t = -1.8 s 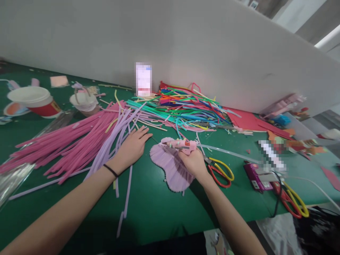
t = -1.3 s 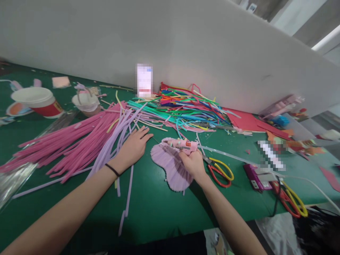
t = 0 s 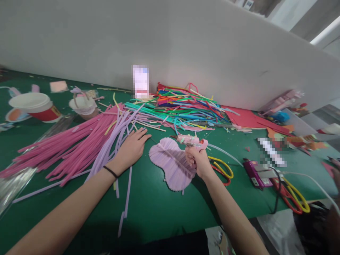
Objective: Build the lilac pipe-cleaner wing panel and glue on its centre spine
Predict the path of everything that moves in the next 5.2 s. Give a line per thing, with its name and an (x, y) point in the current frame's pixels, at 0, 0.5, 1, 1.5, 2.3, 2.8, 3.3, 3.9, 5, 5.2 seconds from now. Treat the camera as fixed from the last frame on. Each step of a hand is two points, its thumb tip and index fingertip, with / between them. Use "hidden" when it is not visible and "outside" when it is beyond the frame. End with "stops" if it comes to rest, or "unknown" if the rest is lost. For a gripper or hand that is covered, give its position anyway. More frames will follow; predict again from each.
pink hot glue gun: (195, 143) (195, 143) (193, 143) (193, 141) (191, 142) (188, 144) (194, 143) (191, 149) (197, 146) (193, 145)
left hand: (143, 143)/(151, 137) (143, 143)/(150, 137) (143, 142)/(151, 137) (194, 166)/(186, 149) (190, 167)/(189, 160) (185, 161)/(181, 163) (180, 154)/(183, 162) (186, 167)/(181, 154) (187, 169)/(184, 161) (189, 171)/(185, 167)
right hand: (185, 149)/(192, 155) (185, 150)/(192, 156) (193, 148)/(185, 144) (193, 148)/(182, 142) (192, 150)/(183, 148) (187, 152)/(178, 148) (193, 149)/(185, 149) (186, 160)/(178, 155) (195, 156)/(187, 150) (193, 155)/(183, 150)

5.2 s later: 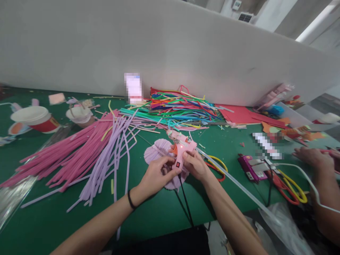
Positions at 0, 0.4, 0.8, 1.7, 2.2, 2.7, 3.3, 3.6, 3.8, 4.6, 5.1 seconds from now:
pink hot glue gun: (182, 145) (185, 145) (182, 146) (185, 139) (220, 131) (213, 138) (210, 141) stops
lilac pipe-cleaner wing panel: (167, 163) (167, 163) (167, 163) (167, 163) (167, 163) (167, 163) (167, 163) (176, 166) (177, 169) (186, 135) (184, 134)
left hand: (181, 169)/(178, 166) (180, 168)/(177, 162) (182, 170)/(178, 166) (173, 164)/(172, 166) (170, 161)/(168, 168) (172, 164)/(170, 169) (154, 146)/(155, 144) (155, 146)/(155, 145) (156, 144)/(156, 140) (170, 155)/(166, 158) (163, 149)/(160, 147)
right hand: (183, 154)/(175, 150) (184, 155)/(177, 151) (182, 156)/(174, 150) (188, 144)/(179, 144) (208, 137)/(207, 144) (205, 141)/(206, 144) (176, 147)/(178, 149) (161, 155)/(167, 141) (162, 150)/(169, 144) (194, 120)/(195, 120) (192, 126)/(191, 124)

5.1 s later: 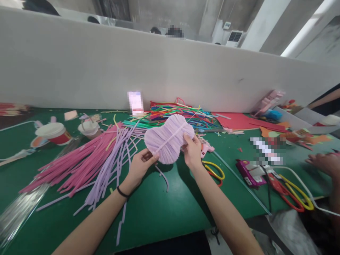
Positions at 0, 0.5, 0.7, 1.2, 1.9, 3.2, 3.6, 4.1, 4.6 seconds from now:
lilac pipe-cleaner wing panel: (169, 140) (171, 137) (173, 133) (163, 153) (157, 178) stops
left hand: (160, 156)/(158, 154) (150, 149)/(153, 159) (144, 145)/(150, 156) (143, 145)/(145, 141) (154, 152)/(153, 159) (149, 152)/(149, 153) (150, 151)/(148, 154) (150, 154)/(150, 155) (154, 154)/(154, 154)
right hand: (185, 134)/(185, 132) (186, 133)/(187, 130) (187, 133)/(190, 129) (176, 140)/(176, 135) (159, 157)/(163, 157) (161, 152)/(164, 154) (161, 152)/(163, 155) (159, 154)/(164, 157) (159, 155)/(164, 158)

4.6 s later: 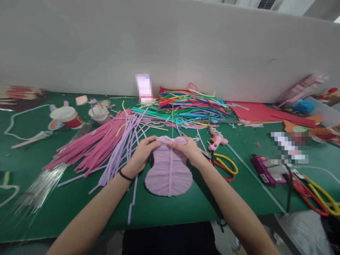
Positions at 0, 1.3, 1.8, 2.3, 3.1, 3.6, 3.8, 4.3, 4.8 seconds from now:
right hand: (169, 144)/(174, 147) (177, 132)/(175, 144) (171, 139)/(174, 145) (175, 135)/(174, 146) (173, 138)/(171, 146) (171, 139)/(169, 142) (171, 141)/(170, 142) (169, 144)/(168, 144) (169, 143)/(168, 144)

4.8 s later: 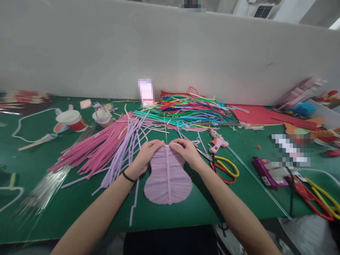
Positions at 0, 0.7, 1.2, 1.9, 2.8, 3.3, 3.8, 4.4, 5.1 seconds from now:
lilac pipe-cleaner wing panel: (168, 174) (170, 169) (165, 164) stops
left hand: (165, 143)/(164, 148) (166, 144)/(164, 147) (162, 140)/(160, 142) (167, 145)/(162, 143) (168, 147)/(164, 144) (162, 141)/(161, 144) stops
right hand: (170, 146)/(169, 146) (179, 134)/(172, 143) (177, 137)/(176, 144) (173, 142)/(175, 146) (173, 143)/(173, 144) (182, 132)/(176, 144) (175, 139)/(175, 142) (176, 143)/(177, 144) (177, 137)/(175, 144)

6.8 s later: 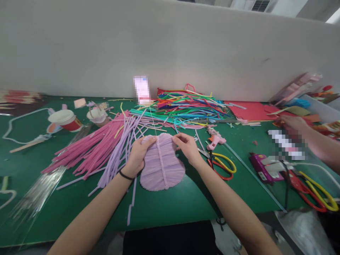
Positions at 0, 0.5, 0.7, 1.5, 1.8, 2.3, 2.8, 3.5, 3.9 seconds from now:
lilac pipe-cleaner wing panel: (162, 163) (162, 164) (162, 163) (161, 160) (161, 159) (165, 150) (164, 151) (160, 145) (158, 145)
left hand: (158, 138)/(156, 140) (158, 139)/(156, 141) (158, 139)/(156, 140) (155, 137)/(153, 138) (154, 136)/(152, 137) (163, 143)/(164, 137) (164, 143)/(164, 138) (159, 139)/(159, 133) (158, 140)/(157, 132)

